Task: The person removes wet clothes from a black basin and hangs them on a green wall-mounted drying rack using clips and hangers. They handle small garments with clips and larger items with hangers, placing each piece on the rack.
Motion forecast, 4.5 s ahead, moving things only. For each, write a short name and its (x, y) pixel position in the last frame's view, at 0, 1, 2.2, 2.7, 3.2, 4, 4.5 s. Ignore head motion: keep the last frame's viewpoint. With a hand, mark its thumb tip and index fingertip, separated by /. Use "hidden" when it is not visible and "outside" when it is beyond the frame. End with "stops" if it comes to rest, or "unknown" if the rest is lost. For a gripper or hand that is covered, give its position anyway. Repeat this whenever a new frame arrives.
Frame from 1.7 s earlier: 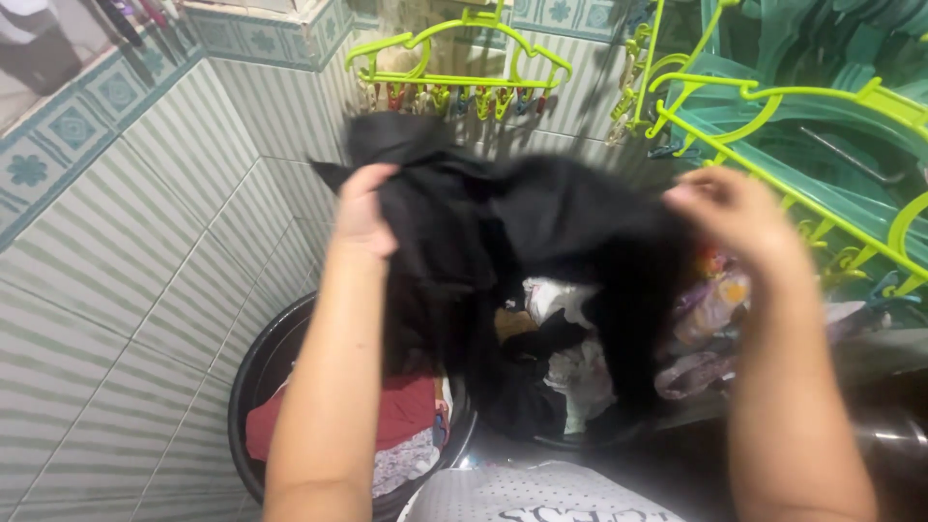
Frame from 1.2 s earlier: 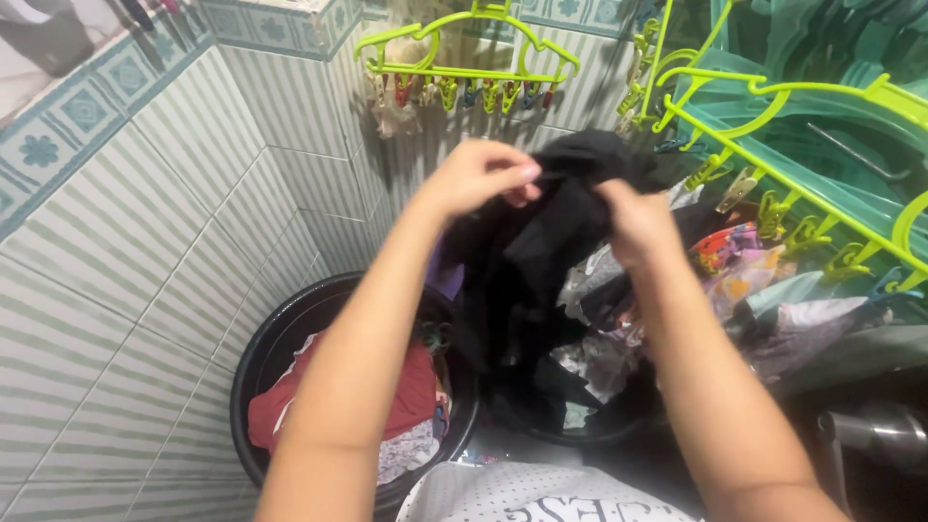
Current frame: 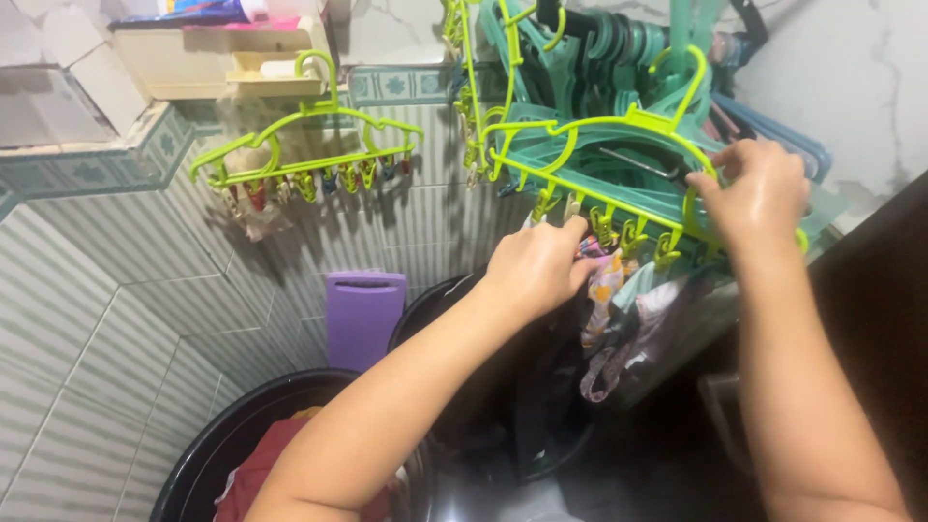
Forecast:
black garment: (515, 370) (527, 353) (532, 355) (531, 375) (522, 370) (496, 340) (496, 316)
translucent teal hanger: hidden (658, 168) (668, 162) (681, 168) (778, 153) (774, 128) (707, 251)
left hand: (596, 263)/(577, 237) (596, 232)/(621, 198) (612, 230)/(613, 216) (621, 242)/(621, 213) (606, 243)/(607, 218) (562, 240)/(556, 228) (503, 179)/(508, 200)
right hand: (696, 183)/(720, 166) (697, 168)/(702, 141) (681, 189)/(684, 143) (716, 159)/(714, 130) (831, 161)/(835, 131) (865, 210)/(868, 201) (702, 329)/(668, 327)

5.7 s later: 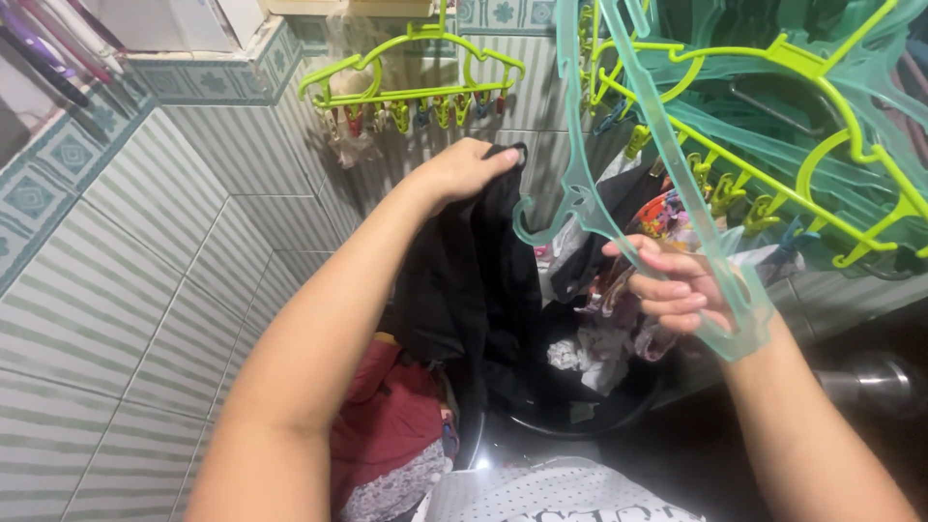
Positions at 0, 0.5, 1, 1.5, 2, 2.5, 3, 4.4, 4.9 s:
black garment: (471, 283) (480, 304) (470, 307) (473, 317) (492, 330) (497, 314) (464, 317) (464, 236) (494, 285)
translucent teal hanger: (638, 174) (631, 202) (646, 173) (601, 173) (619, 258) (573, 236) (534, 222) (449, 179) (470, 130)
left hand: (517, 162)/(507, 171) (510, 216)/(518, 201) (524, 193)/(532, 217) (501, 196)/(499, 195) (507, 275)/(497, 222) (446, 272)/(436, 261) (446, 253)/(442, 236) (433, 306)/(420, 296) (477, 400)/(407, 328)
right hand: (652, 256)/(618, 255) (653, 275)/(617, 276) (648, 271)/(619, 266) (692, 235)/(679, 247) (591, 246)/(589, 224) (578, 207)/(597, 198) (546, 219)/(570, 198) (431, 278)/(438, 254) (498, 240)/(478, 207)

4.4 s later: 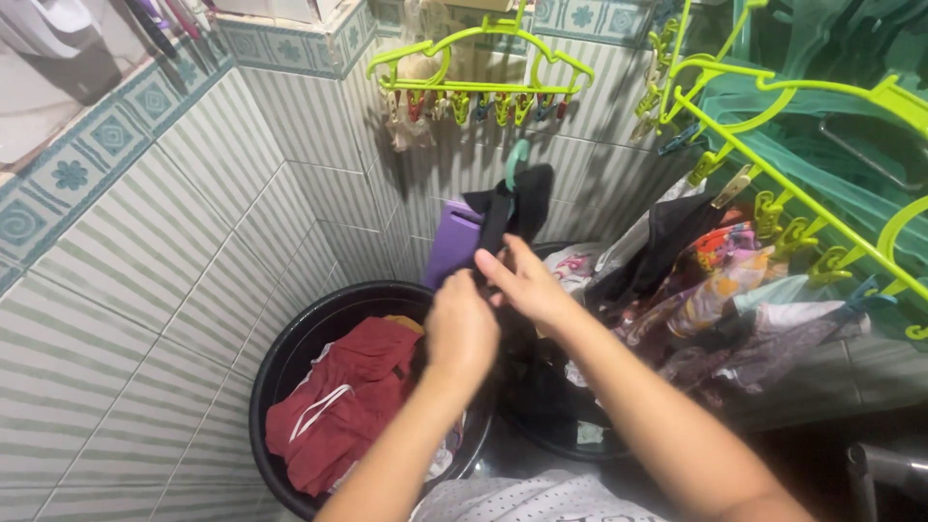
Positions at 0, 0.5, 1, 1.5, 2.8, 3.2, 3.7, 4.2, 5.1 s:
black garment: (515, 232) (539, 283) (564, 183) (435, 225) (360, 396) (363, 377) stops
translucent teal hanger: (513, 171) (544, 125) (546, 102) (549, 77) (459, 341) stops
tan drawstring shorts: hidden hidden hidden hidden (524, 324) (538, 326) (526, 329) (512, 296) (597, 288)
left hand: (481, 289)/(470, 279) (503, 394)/(446, 312) (451, 218)/(428, 226) (301, 227)/(286, 196) (436, 402)/(427, 360) (482, 379)/(483, 359) (480, 382)/(481, 365) (470, 293)/(517, 297) (554, 250)/(549, 243)
right hand: (484, 262)/(492, 242) (558, 234)/(543, 200) (665, 172)/(634, 118) (522, 196)/(504, 168) (542, 383)/(550, 381) (503, 334)/(510, 318) (515, 333)/(523, 307) (528, 314)/(546, 273) (686, 289)/(655, 276)

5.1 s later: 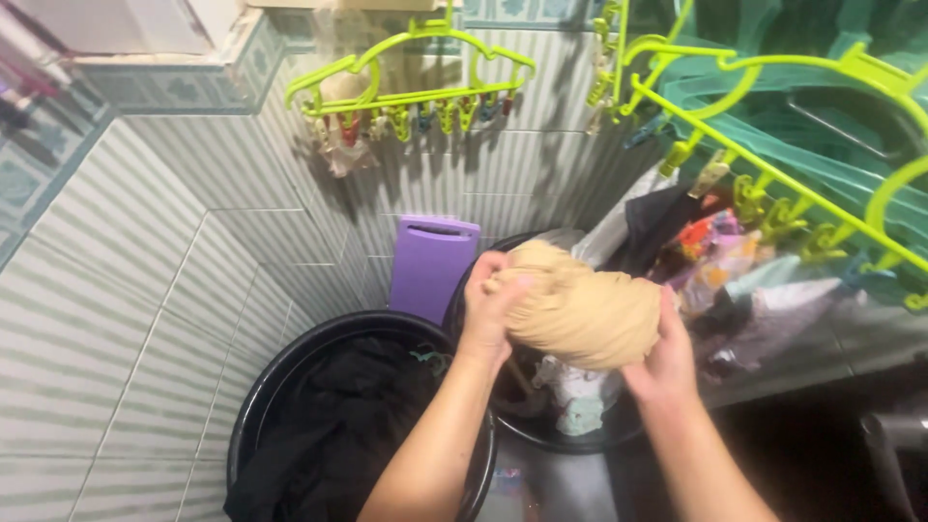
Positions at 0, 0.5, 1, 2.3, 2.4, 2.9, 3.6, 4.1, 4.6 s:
tan drawstring shorts: (580, 312) (648, 388) (600, 442) (617, 306) (629, 306) (654, 313) (641, 340) (631, 334) (638, 267)
left hand: (527, 278)/(518, 269) (712, 512)/(732, 501) (650, 506)/(649, 506) (570, 299)/(546, 229) (562, 303)/(544, 220) (580, 290)/(577, 279) (656, 286)/(668, 252) (653, 214)/(651, 220) (489, 142)/(507, 128)
right hand: (667, 290)/(632, 281) (599, 345)/(576, 338) (553, 381)/(558, 386) (664, 254)/(670, 241) (687, 237)/(683, 235) (830, 196)/(815, 202) (697, 195)/(737, 168) (640, 253)/(663, 231) (902, 206)/(888, 193)

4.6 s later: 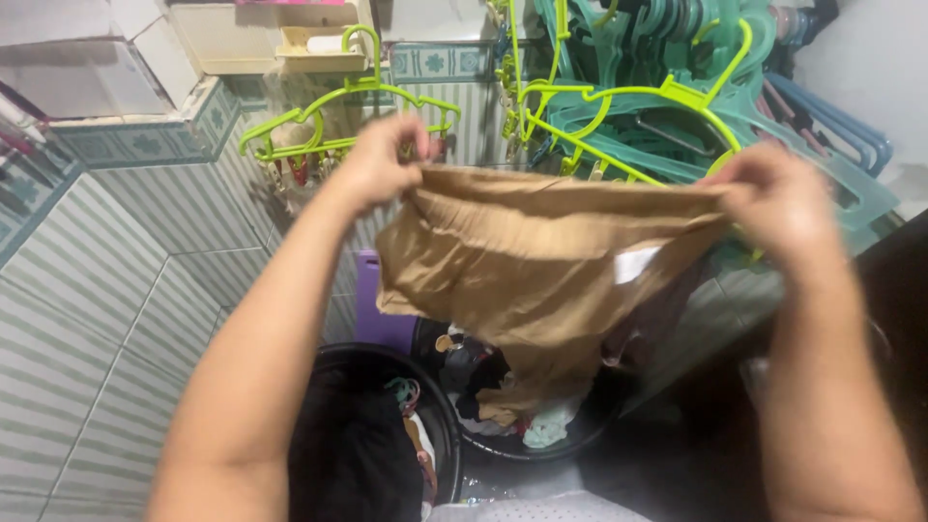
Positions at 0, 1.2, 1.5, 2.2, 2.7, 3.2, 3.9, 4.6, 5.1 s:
tan drawstring shorts: (544, 268) (509, 272) (544, 290) (543, 206) (499, 335) (492, 370) (479, 367) stops
lime green clip hanger with small garments: (652, 138) (652, 138) (652, 138) (652, 138) (652, 138) (674, 164) (698, 149) (715, 119) (726, 98)
left hand: (414, 178)/(425, 166) (523, 113)/(526, 127) (512, 266)/(497, 280) (413, 155)/(441, 125) (497, 241)/(506, 231) (507, 285)/(518, 276) (490, 288)/(501, 281) (503, 287)/(511, 280) (504, 290)/(512, 284)
right hand: (732, 201)/(721, 193) (548, 217)/(551, 192) (598, 157)/(601, 145) (716, 173)/(702, 167) (701, 178)/(706, 167) (773, 146)/(793, 148) (769, 156)/(789, 148) (813, 136)/(806, 148) (823, 123)/(814, 135)

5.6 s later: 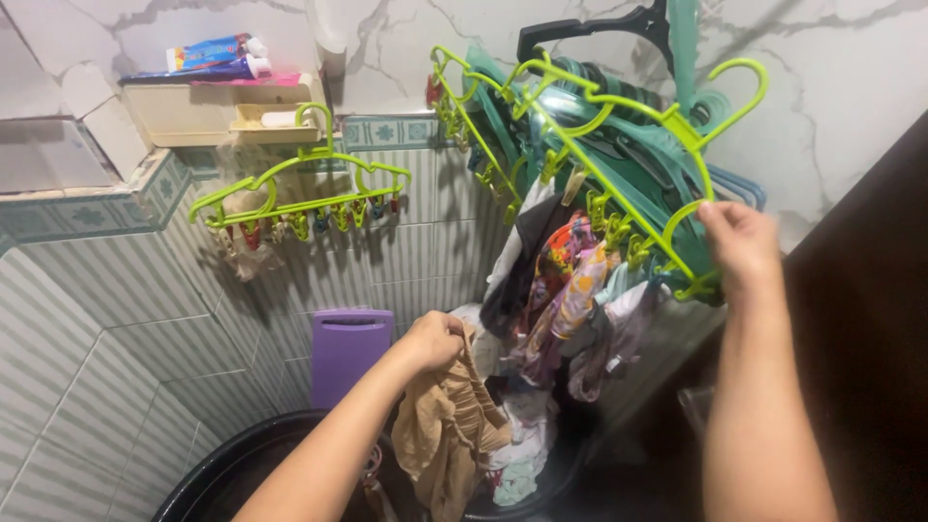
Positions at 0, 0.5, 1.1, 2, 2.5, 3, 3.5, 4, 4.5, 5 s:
tan drawstring shorts: (450, 423) (447, 449) (405, 477) (382, 439) (401, 429) (429, 362) (471, 360) (457, 358) (445, 301) (465, 346)
lime green clip hanger with small garments: (631, 167) (522, 297) (366, 247) (329, 197) (313, 199) (313, 187) stops
translucent teal hanger: hidden (612, 180) (612, 180) (612, 180) (612, 180) (612, 180) (649, 165) (638, 179) (518, 222) (459, 212)
left hand: (459, 341)/(465, 335) (459, 379)/(461, 357) (404, 435)/(398, 389) (368, 429)/(363, 394) (398, 387)/(392, 341) (446, 314)/(440, 268) (477, 279)/(486, 243) (466, 258)/(477, 234) (357, 200)/(396, 183) (395, 293)/(417, 244)
right hand: (700, 207)/(697, 213) (596, 297)/(607, 293) (446, 229)/(455, 224) (390, 188)/(399, 183) (392, 199)/(403, 182) (466, 199)/(471, 190) (684, 164)/(694, 135) (692, 181)/(695, 177) (548, 259)/(545, 250) (482, 237)/(474, 210)

